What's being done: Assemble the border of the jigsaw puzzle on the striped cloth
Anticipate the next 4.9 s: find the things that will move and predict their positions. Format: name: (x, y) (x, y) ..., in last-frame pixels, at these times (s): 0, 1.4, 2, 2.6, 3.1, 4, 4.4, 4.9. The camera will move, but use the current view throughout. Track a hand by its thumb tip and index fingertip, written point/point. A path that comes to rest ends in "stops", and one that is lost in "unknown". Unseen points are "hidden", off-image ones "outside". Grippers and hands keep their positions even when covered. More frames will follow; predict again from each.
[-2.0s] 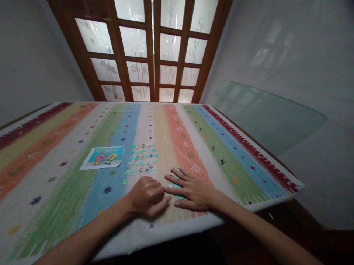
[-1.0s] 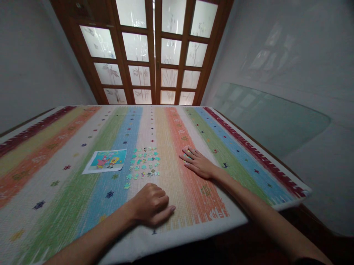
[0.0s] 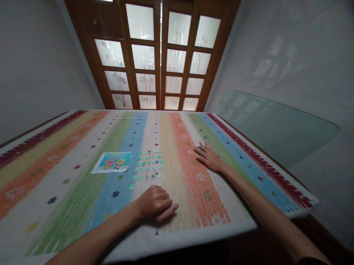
teal puzzle piece: hidden hidden hidden hidden (155, 174) (163, 181) (165, 190) (166, 190)
left hand: (175, 205)/(164, 213) (156, 160)/(150, 167) (144, 167)/(154, 167) (153, 178)/(157, 178) (152, 178)/(155, 178) (158, 184)/(169, 179) (166, 192)/(166, 189) (170, 198)/(163, 192)
right hand: (195, 158)/(192, 150) (196, 146)/(189, 147) (188, 157)/(194, 167) (188, 168)/(194, 177) (187, 172)/(192, 182) (173, 185)/(173, 188) (170, 193)/(168, 192) (171, 193)/(166, 190)

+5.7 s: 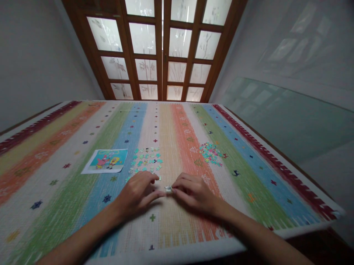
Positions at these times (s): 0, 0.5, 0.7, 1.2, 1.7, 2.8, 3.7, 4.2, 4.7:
teal puzzle piece: (168, 190) (176, 175) (176, 176) (178, 177) (178, 178) stops
left hand: (162, 192)/(160, 182) (157, 182)/(158, 182) (157, 181)/(158, 181) (156, 182)/(159, 182) (159, 182)/(159, 183) (140, 165)/(140, 158) (149, 150)/(146, 150) (148, 151)/(145, 150) (149, 157)/(148, 154)
right hand: (175, 190)/(173, 193) (179, 181)/(178, 179) (179, 179)/(179, 179) (182, 178)/(178, 178) (181, 179)/(179, 179) (181, 180)/(179, 180) (179, 182)/(180, 182) (180, 181)/(180, 182) (177, 185)/(175, 181)

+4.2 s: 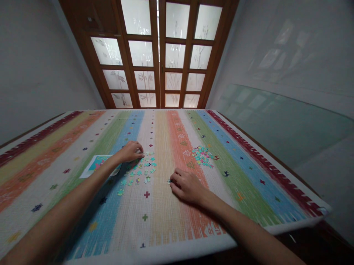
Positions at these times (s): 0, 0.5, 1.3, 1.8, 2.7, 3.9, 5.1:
teal puzzle piece: (169, 181) (169, 181) (169, 181) (169, 181) (169, 183) (170, 190) (170, 190)
teal puzzle piece with dark marks: (142, 155) (144, 157) (166, 188) (174, 180) (173, 181) (174, 191) (174, 189)
left hand: (144, 156)/(142, 155) (143, 160)/(142, 158) (166, 190)/(165, 191) (163, 201)/(168, 199) (166, 202)/(172, 188) (165, 204)/(172, 197) (167, 207)/(170, 196)
right hand: (173, 184)/(173, 185) (170, 187)/(168, 183) (164, 189)/(166, 187) (174, 177)/(174, 178) (174, 180)/(173, 180) (174, 194)/(175, 192) (176, 192)/(176, 190)

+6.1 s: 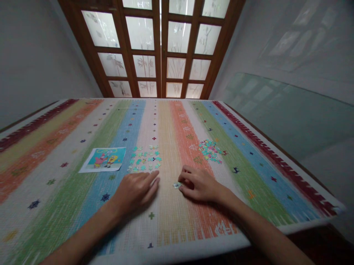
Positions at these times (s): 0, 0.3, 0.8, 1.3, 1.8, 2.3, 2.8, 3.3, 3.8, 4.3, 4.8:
left hand: (156, 182)/(159, 175) (130, 168)/(126, 166) (128, 170)/(125, 171) (128, 170)/(125, 172) (127, 170)/(125, 172) (126, 170)/(126, 169) (127, 171)/(125, 170) (140, 173)/(139, 176) (163, 190)/(170, 191) (168, 192)/(172, 187) (169, 192)/(172, 192)
right hand: (183, 187)/(182, 186) (183, 187)/(182, 187) (183, 188)/(182, 187) (182, 188)/(180, 186) (183, 188)/(180, 187) (182, 189)/(179, 187) (182, 189)/(178, 186) (182, 189)/(178, 186) (181, 189)/(177, 187) (179, 192)/(176, 191) (179, 193)/(176, 192)

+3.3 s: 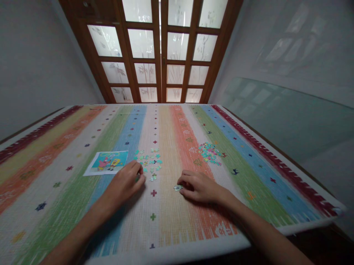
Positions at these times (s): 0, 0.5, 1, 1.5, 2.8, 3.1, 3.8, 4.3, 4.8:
left hand: (142, 175)/(141, 178) (164, 191)/(171, 192) (169, 194)/(173, 189) (170, 194)/(174, 194) (171, 198)/(173, 197) (171, 199)/(174, 195) (170, 201)/(174, 201) (168, 203)/(169, 206) (162, 186)/(157, 198)

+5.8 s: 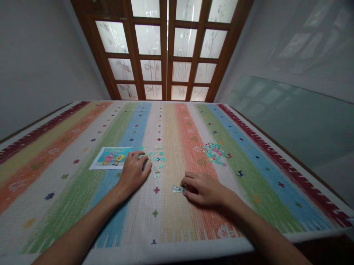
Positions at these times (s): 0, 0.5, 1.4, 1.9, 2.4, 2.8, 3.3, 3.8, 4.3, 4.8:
teal and yellow puzzle piece: hidden hidden (159, 172) (169, 190) (169, 189) (169, 188) (170, 189) (170, 189) hidden hidden
left hand: (150, 162)/(149, 161) (151, 161)/(150, 161) (159, 173)/(161, 172) (170, 195)/(172, 191) (170, 192)/(173, 191) (170, 190)/(173, 189) (170, 191)/(174, 189) (170, 191)/(173, 191) stops

